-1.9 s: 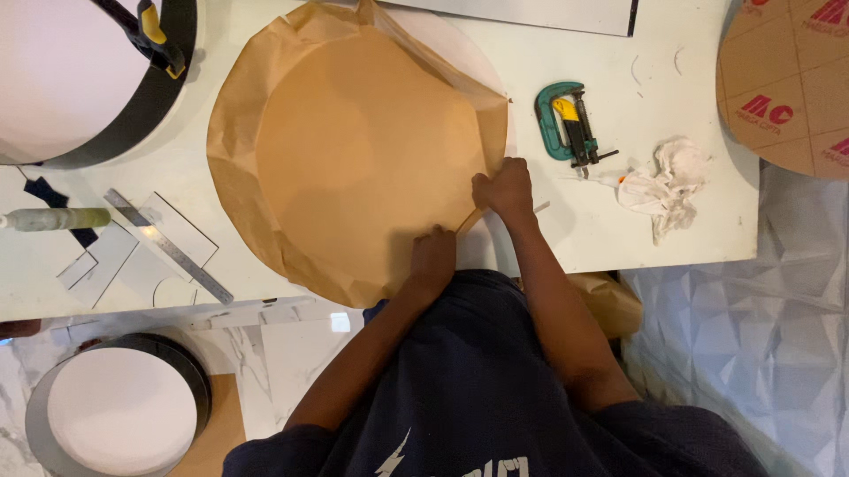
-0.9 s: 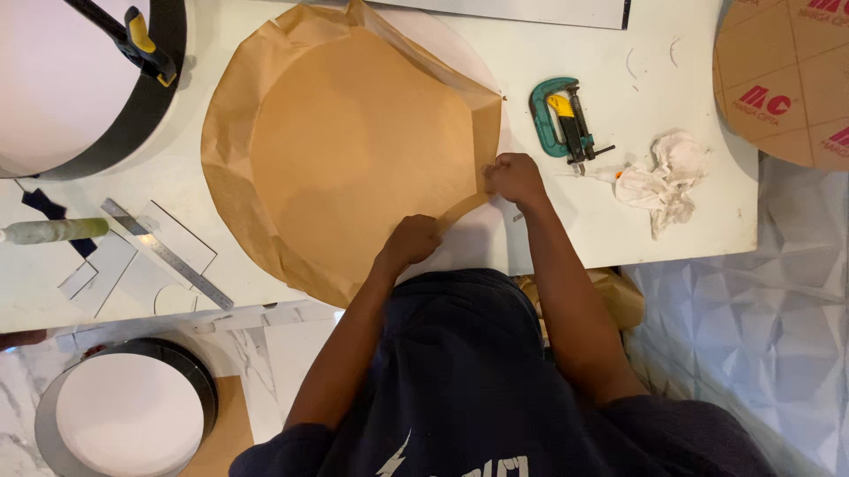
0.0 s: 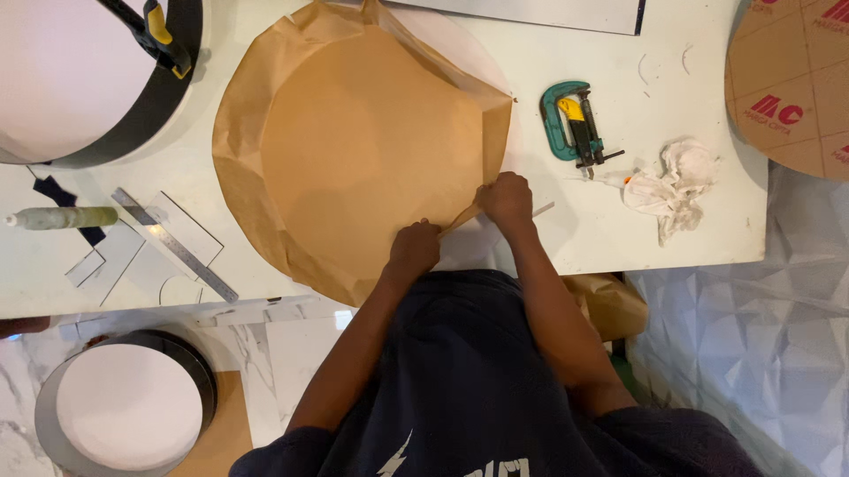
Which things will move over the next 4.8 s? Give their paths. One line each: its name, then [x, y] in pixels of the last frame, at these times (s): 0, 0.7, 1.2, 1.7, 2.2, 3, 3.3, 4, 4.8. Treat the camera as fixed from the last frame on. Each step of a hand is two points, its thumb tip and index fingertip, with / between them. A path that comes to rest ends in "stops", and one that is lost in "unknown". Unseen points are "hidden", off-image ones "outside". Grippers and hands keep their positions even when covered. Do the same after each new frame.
brown protective backing paper: [363, 151] [364, 149] [365, 151] [362, 150] [363, 148] [363, 167] [363, 169] [372, 163] [352, 146]
left hand: [433, 240]/[439, 234] [426, 240]/[429, 232] [438, 263]/[421, 237] [416, 255]/[404, 239] [409, 254]/[405, 251] [441, 246]/[433, 245] [324, 280]/[315, 269] [358, 277]/[362, 282] [357, 261]/[367, 268]
right hand: [486, 188]/[494, 195] [481, 180]/[489, 187] [475, 184]/[485, 189] [477, 181]/[483, 190] [477, 180]/[487, 188] [426, 224]/[441, 200] [419, 221]/[446, 207] [411, 273]/[433, 271] [388, 268]/[417, 273]

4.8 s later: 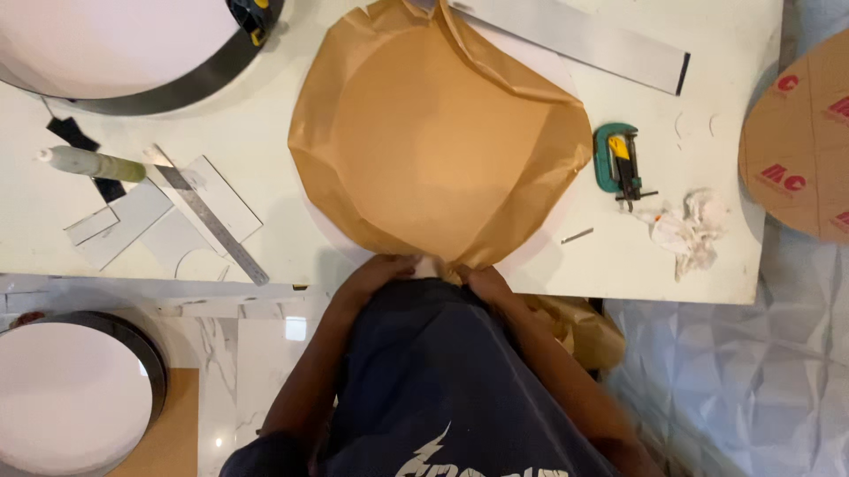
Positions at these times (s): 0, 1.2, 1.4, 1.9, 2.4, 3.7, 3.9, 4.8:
brown protective backing paper: [436, 139] [441, 142] [441, 133] [434, 125] [428, 123] [431, 116] stops
left hand: [435, 250]/[425, 261] [433, 270]/[435, 265] [455, 253]/[439, 253] [447, 252]/[445, 252] [425, 238]/[425, 244] [440, 223]/[433, 224] [440, 211]/[431, 219] [433, 221]/[431, 219]
right hand: [449, 264]/[465, 275] [444, 250]/[453, 248] [437, 243]/[452, 237] [451, 235]/[488, 195] [440, 247]/[438, 226] [448, 217]/[455, 204] [443, 243]/[446, 210] [446, 213]/[450, 200]

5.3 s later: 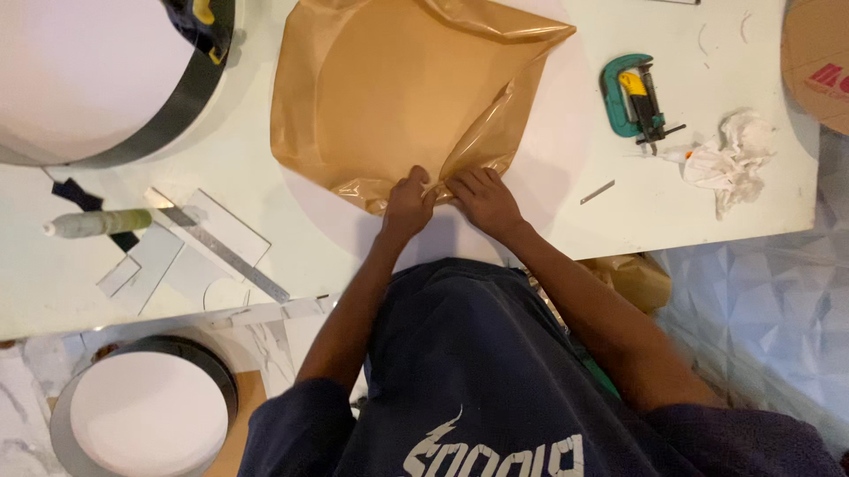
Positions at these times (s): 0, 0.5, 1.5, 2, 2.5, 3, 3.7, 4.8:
brown protective backing paper: [409, 93] [408, 93] [409, 86] [405, 82] [410, 85] [408, 80] [405, 79] [406, 73]
left hand: [438, 189]/[427, 181] [431, 206]/[423, 194] [426, 185]/[417, 170] [421, 188]/[417, 181] [413, 180]/[413, 184] [421, 201]/[412, 169] [416, 181]/[404, 167] [404, 161]/[400, 150]
right hand: [446, 199]/[449, 185] [444, 199]/[452, 189] [446, 192]/[453, 171] [446, 176]/[453, 167] [444, 183]/[448, 167] [447, 162]/[453, 153] [442, 171]/[451, 150] [448, 152]/[456, 146]

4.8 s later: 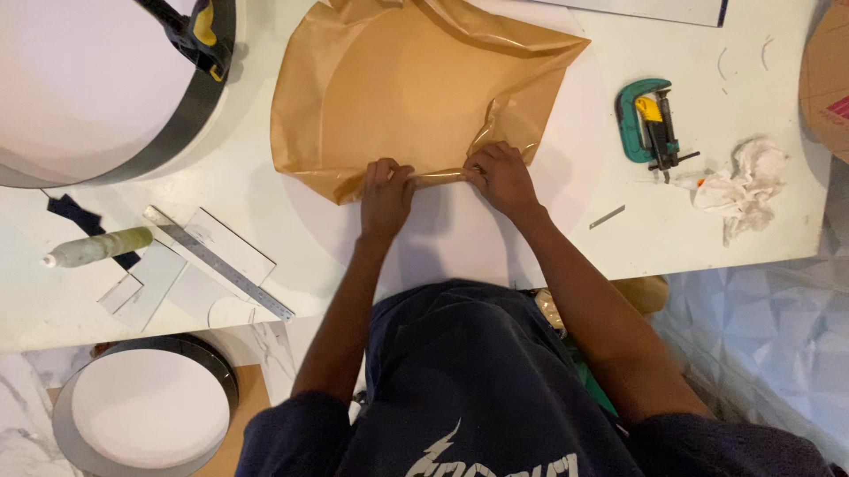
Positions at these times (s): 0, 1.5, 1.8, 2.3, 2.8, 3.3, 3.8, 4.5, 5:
brown protective backing paper: [418, 93] [430, 94] [433, 102] [432, 93] [434, 92] [435, 95] [442, 104] [441, 96] [441, 91]
left hand: [415, 182]/[410, 171] [374, 195]/[373, 190] [373, 203]/[373, 194] [369, 192]/[372, 191] [376, 194]/[373, 186] [393, 199]/[378, 184] [385, 199]/[384, 192] [384, 190]/[381, 187] [401, 191]/[378, 171]
right hand: [459, 174]/[468, 168] [461, 177]/[470, 165] [493, 179]/[492, 162] [511, 171]/[508, 165] [498, 194]/[503, 156] [498, 181]/[507, 164] [501, 200]/[508, 181] [494, 175]/[499, 161] [491, 158]/[493, 158]

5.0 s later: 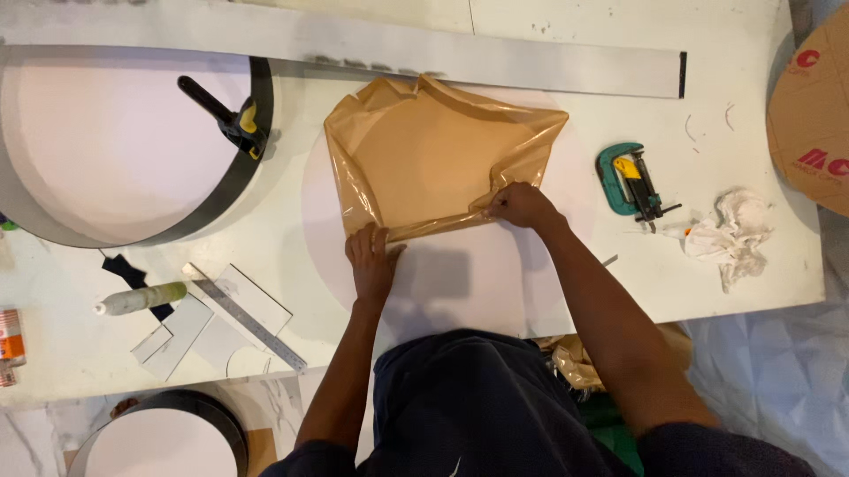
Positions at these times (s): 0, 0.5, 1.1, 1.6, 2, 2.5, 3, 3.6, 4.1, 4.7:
brown protective backing paper: [439, 159] [441, 158] [438, 153] [440, 147] [442, 148] [447, 151] [450, 158] [449, 152] [448, 147] [452, 142]
left hand: [406, 244]/[385, 227] [391, 234]/[390, 231] [393, 224]/[390, 228] [393, 228]/[389, 219] [399, 229]/[390, 217] [395, 224]/[392, 224] [396, 221]/[394, 229] [397, 207]/[395, 208] [396, 218]/[387, 199] [394, 202]/[391, 202]
right hand: [486, 213]/[489, 214] [486, 226]/[489, 212] [487, 209]/[490, 204] [484, 204]/[487, 193] [486, 211]/[489, 192] [483, 206]/[488, 203] [488, 213]/[490, 211] [491, 207]/[493, 203] [488, 205]/[495, 202] [494, 183]/[504, 176]

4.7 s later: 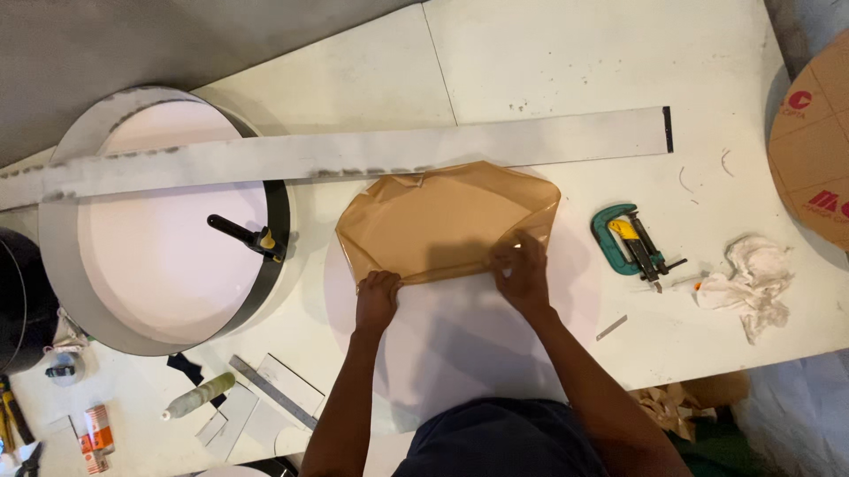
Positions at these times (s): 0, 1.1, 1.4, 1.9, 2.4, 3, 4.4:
brown protective backing paper: [447, 224] [445, 224] [445, 221] [445, 220] [445, 218] [445, 213] [440, 204]
left hand: [402, 282]/[400, 280] [429, 289]/[424, 273] [429, 282]/[424, 266] [425, 271]/[428, 263] [427, 260]/[426, 261] [447, 265]/[442, 255] [446, 255]/[439, 238]
right hand: [490, 262]/[498, 254] [473, 268]/[473, 259] [468, 268]/[473, 261] [466, 277]/[467, 256] [467, 263]/[468, 254] [464, 252]/[468, 247] [466, 238]/[467, 236]

